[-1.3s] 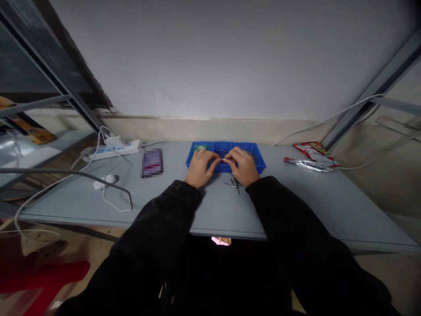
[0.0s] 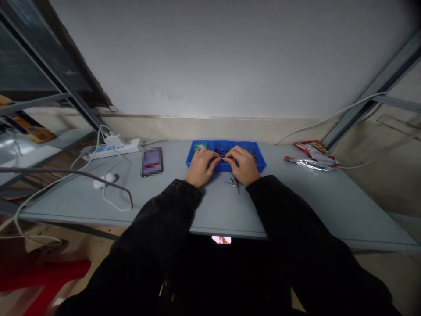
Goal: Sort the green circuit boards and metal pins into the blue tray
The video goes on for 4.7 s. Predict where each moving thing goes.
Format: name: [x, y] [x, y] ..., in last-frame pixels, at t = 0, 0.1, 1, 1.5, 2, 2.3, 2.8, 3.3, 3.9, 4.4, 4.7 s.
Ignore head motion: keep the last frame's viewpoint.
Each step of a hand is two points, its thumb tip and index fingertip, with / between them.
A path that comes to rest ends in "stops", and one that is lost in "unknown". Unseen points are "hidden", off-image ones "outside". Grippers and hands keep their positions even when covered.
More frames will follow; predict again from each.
left hand: [220, 159]/[220, 160] [220, 159]/[220, 160] [221, 159]/[220, 160] [221, 158]/[220, 160] [221, 159]/[220, 160] [221, 159]/[220, 161] [221, 159]/[220, 160] [221, 159]/[220, 161] [217, 156]/[217, 157] [229, 183]/[231, 183] [228, 181]/[227, 182]
right hand: [225, 158]/[225, 162] [225, 157]/[225, 161] [226, 158]/[225, 161] [226, 158]/[225, 161] [225, 158]/[225, 161] [226, 157]/[225, 161] [226, 158]/[225, 161] [226, 158]/[225, 161] [232, 153]/[231, 157] [234, 149]/[232, 148] [233, 149]/[232, 151]

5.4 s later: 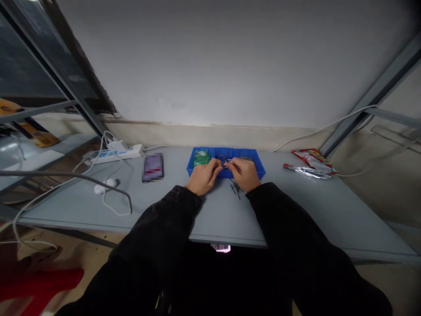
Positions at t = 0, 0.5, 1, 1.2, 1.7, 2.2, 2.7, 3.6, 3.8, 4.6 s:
right hand: [226, 164]/[231, 172] [226, 166]/[223, 169] [226, 166]/[223, 168] [226, 166]/[223, 169] [225, 166]/[224, 166] stops

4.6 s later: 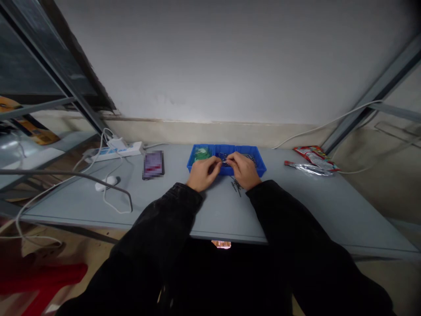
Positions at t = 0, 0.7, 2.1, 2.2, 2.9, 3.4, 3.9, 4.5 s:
small metal pin: hidden hidden [232, 181] [232, 181] [221, 160] stops
left hand: [221, 165]/[221, 166] [221, 162]/[221, 163] [229, 184]/[230, 184] [229, 184]/[230, 184] [222, 163]/[221, 163] [223, 164]/[223, 160] [224, 169]/[224, 167] [222, 166]/[223, 164]
right hand: [228, 161]/[226, 163] [230, 158]/[228, 161] [233, 155]/[233, 152] [233, 155]/[233, 153] [230, 160]/[230, 164] [229, 160]/[228, 164] [227, 161]/[229, 168] [226, 165]/[224, 166]

